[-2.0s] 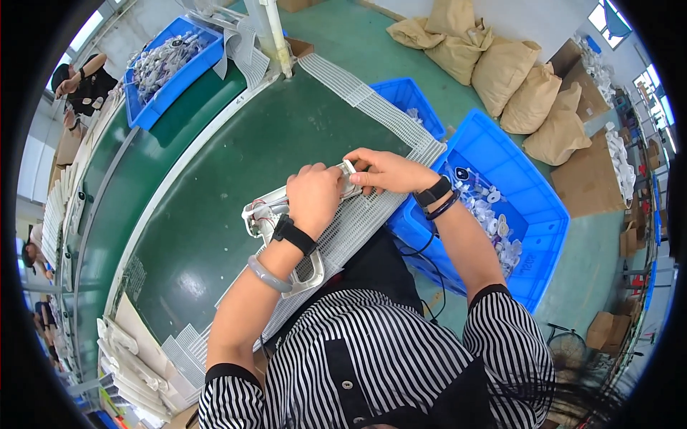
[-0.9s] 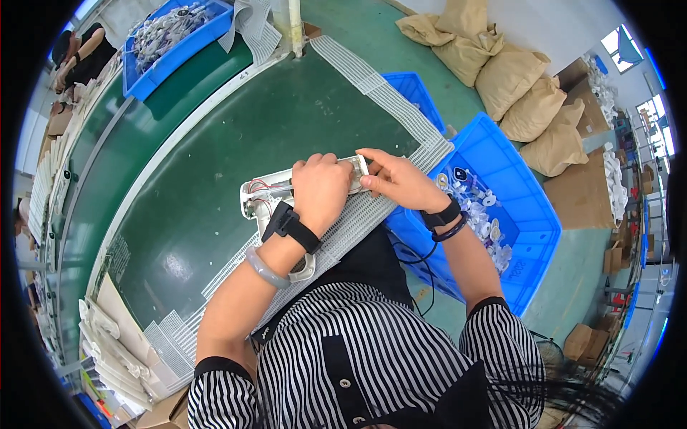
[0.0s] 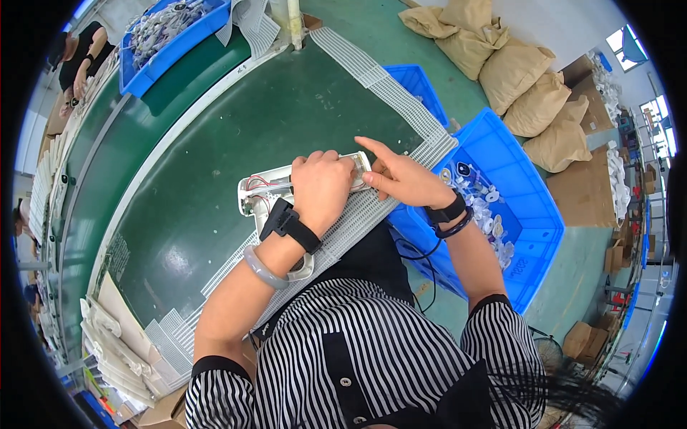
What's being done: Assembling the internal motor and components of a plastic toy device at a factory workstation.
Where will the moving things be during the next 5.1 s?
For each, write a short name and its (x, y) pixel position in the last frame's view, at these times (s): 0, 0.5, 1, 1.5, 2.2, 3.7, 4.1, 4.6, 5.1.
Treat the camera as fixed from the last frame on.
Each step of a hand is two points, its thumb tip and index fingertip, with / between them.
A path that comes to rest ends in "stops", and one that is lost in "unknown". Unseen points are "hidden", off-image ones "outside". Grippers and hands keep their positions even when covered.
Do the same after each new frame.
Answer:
white toy gun half-shell with motor: (286, 192) (286, 191) (287, 191) (289, 191) (285, 192) (308, 189) (291, 196) stops
left hand: (347, 172)/(344, 175) (351, 175)/(347, 175) (349, 174)/(345, 177) (349, 175)/(345, 178) (346, 179)/(342, 180) (297, 209)/(309, 184) (276, 210)/(274, 175) (275, 212)/(272, 199) (291, 233)/(276, 196)
right hand: (364, 175)/(359, 151) (366, 182)/(363, 153) (367, 184)/(365, 149) (370, 186)/(364, 149) (367, 185)/(361, 153) (373, 177)/(364, 151) (352, 196)/(351, 183) (351, 188)/(352, 180) (357, 192)/(349, 187)

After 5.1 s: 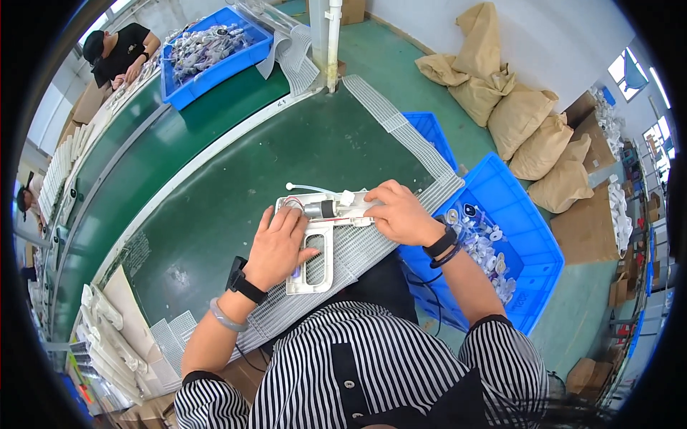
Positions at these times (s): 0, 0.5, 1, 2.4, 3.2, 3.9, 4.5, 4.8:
white toy gun half-shell with motor: (319, 218) (319, 219) (326, 216) (335, 217) (319, 220) (324, 217) (196, 178) (143, 149)
left hand: (316, 252)/(305, 218) (315, 248)/(305, 220) (314, 201)/(318, 191) (350, 240)/(357, 203) (322, 259)/(314, 223) (340, 243)/(328, 202) (204, 340)/(186, 337) (200, 342)/(184, 344)
right hand: (376, 222)/(370, 216) (369, 230)/(368, 218) (366, 229)/(367, 217) (370, 223)/(364, 212) (346, 195)/(347, 193) (343, 196)/(342, 195) (232, 155)/(241, 162) (165, 136)/(169, 139)

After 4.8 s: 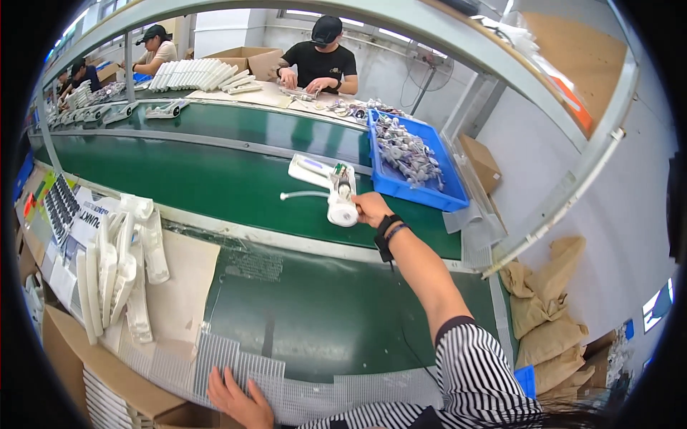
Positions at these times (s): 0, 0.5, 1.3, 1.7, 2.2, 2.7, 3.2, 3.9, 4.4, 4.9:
white toy gun half-shell with motor: (333, 186) (341, 141) (317, 132) (308, 131) (308, 130) (303, 131) (295, 138) (300, 302) (307, 336) (312, 326)
left hand: (251, 381)/(228, 368) (260, 424)/(238, 411) outside outside outside outside/(292, 419) (285, 386)/(261, 371) (269, 383)/(244, 366) (312, 388)/(268, 353) (313, 370)/(273, 326)
right hand: (354, 195)/(356, 202) (347, 150)/(343, 145) (322, 153)/(322, 157) (309, 140)/(302, 129) (300, 137)/(292, 122) (297, 134)/(285, 121) (293, 147)/(282, 129) (322, 332)/(294, 320) (306, 359)/(281, 336) (309, 361)/(298, 339)

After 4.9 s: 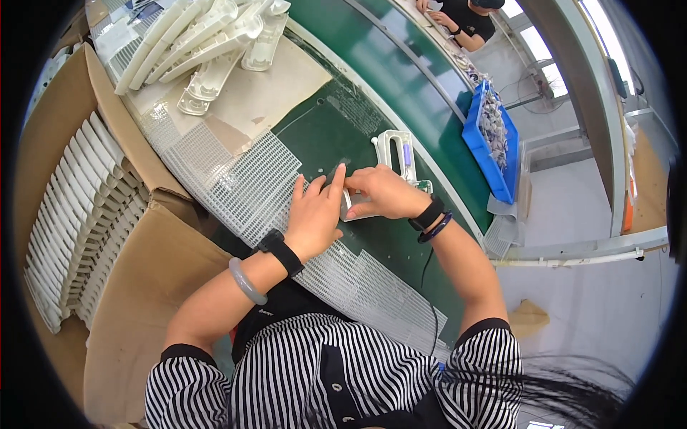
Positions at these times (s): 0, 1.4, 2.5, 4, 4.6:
white toy gun half-shell with motor: (391, 184) (372, 187) (396, 255) (393, 256) (408, 274)
left hand: (336, 235)/(340, 168) (355, 150)/(353, 128) (351, 260)/(372, 218) (398, 258)/(411, 250) (390, 269)/(414, 243)
right hand: (349, 220)/(350, 195) (400, 241)/(429, 218) (405, 276)/(418, 242) (409, 268)/(412, 242) (443, 369)/(449, 349)

